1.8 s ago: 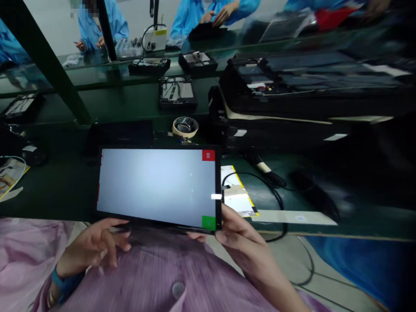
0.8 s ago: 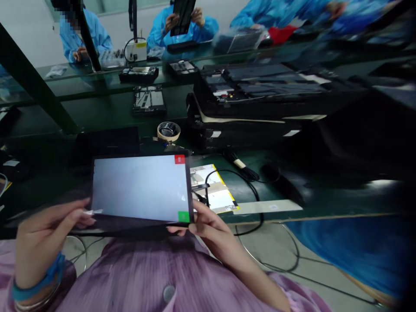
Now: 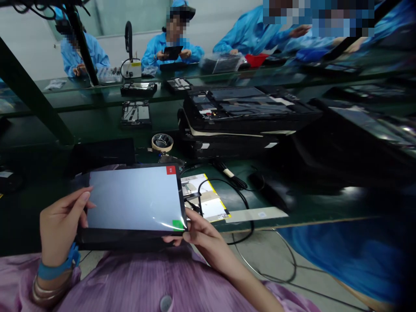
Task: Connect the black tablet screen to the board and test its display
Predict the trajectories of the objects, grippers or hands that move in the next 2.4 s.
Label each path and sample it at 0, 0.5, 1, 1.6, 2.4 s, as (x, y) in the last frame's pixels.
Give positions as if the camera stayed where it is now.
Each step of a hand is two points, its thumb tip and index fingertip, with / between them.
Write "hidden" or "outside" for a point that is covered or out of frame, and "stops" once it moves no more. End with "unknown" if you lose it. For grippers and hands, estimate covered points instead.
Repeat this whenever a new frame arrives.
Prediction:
black tablet screen: (133, 199) (136, 201) (131, 209) (129, 205) (130, 206)
left hand: (89, 193)/(89, 187) (96, 191)/(95, 188) (88, 198)/(80, 184) (80, 200)/(83, 194) (82, 201)/(87, 193)
right hand: (181, 234)/(167, 204) (183, 235)/(169, 207) (182, 239)/(167, 212) (155, 227)/(149, 225) (151, 240)/(132, 236)

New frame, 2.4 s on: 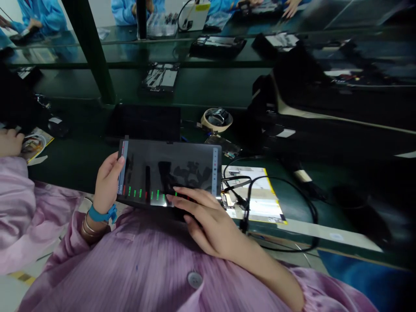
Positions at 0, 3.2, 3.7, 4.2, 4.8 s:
black tablet screen: (169, 175) (174, 178) (174, 179) (165, 175) (155, 175)
looped black cable: (299, 192) (299, 192) (299, 192) (299, 192) (323, 195)
left hand: (123, 157)/(126, 152) (120, 157)/(125, 152) (121, 158)/(125, 151) (136, 164)/(122, 150) (137, 163)/(118, 148)

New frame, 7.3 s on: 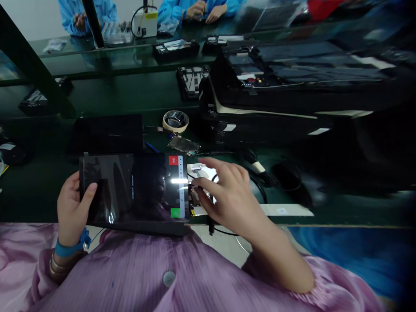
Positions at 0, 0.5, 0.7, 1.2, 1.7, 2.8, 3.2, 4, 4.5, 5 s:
left hand: (95, 181)/(86, 168) (95, 180)/(89, 168) (94, 179)/(91, 169) (94, 179)/(91, 169) (89, 177)/(82, 169) (92, 174)/(80, 165) (91, 174)/(80, 165) (91, 178)/(80, 164) stops
right hand: (199, 187)/(195, 187) (186, 213)/(186, 194) (176, 219)/(167, 207) (215, 223)/(206, 204) (217, 208)/(206, 203) (211, 181)/(195, 179) (211, 182)/(196, 179) (206, 185)/(193, 181) (195, 185)/(190, 185) (197, 192)/(191, 195)

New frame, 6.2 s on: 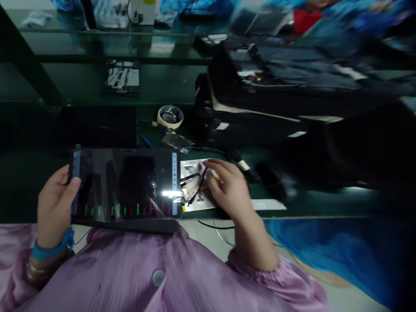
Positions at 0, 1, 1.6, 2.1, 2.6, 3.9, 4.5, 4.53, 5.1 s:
black tablet screen: (126, 183) (118, 189) (119, 189) (113, 191) (104, 193) (112, 190) stops
looped black cable: (218, 226) (240, 174) stops
blue pen: (147, 142) (147, 142) (147, 142) (147, 142) (147, 142) (193, 227) (196, 232) (196, 233) (185, 228)
left hand: (81, 176)/(76, 162) (74, 179)/(64, 167) (77, 178)/(67, 166) unknown
right hand: (211, 175)/(202, 168) (184, 187)/(185, 188) (184, 184)/(187, 180) (193, 179)/(188, 176) (177, 190)/(161, 183) (158, 215)/(161, 215) (159, 216)/(162, 222) (159, 216)/(162, 222) (169, 203)/(163, 192)

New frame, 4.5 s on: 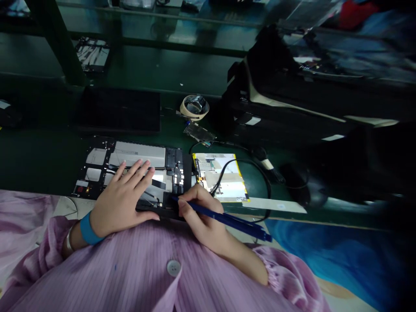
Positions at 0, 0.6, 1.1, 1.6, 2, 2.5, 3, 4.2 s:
black tablet screen: (132, 172) (133, 173) (123, 190) (162, 141) (169, 152) (161, 159) (161, 155) (123, 166)
blue pen: (222, 218) (209, 215) (210, 205) (306, 195) (303, 213) (290, 213) (286, 208) (371, 259)
left hand: (160, 216)/(156, 168) (85, 168)/(74, 152) (69, 158)/(88, 163) (118, 136)/(86, 106) (117, 139)/(58, 90) (101, 109)/(103, 115) (154, 176)/(157, 136) (67, 163)/(68, 149)
right hand: (180, 200)/(183, 207) (190, 190)/(184, 179) (204, 182)/(196, 176) (217, 161)/(212, 157) (218, 172)/(215, 167) (213, 176)/(209, 174) (212, 173)/(208, 174) (226, 184)/(231, 175)

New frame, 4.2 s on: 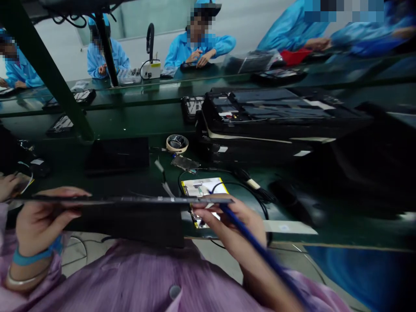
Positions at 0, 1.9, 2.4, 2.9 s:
black tablet screen: (127, 201) (130, 118) stops
blue pen: (263, 253) (179, 115) (179, 106) (163, 102)
left hand: (81, 200)/(83, 191) (101, 141)/(98, 144) (100, 151)/(96, 154) (101, 153)/(97, 157)
right hand: (195, 209)/(197, 202) (163, 112)/(158, 116) (169, 100)/(167, 105) (155, 94)/(152, 105)

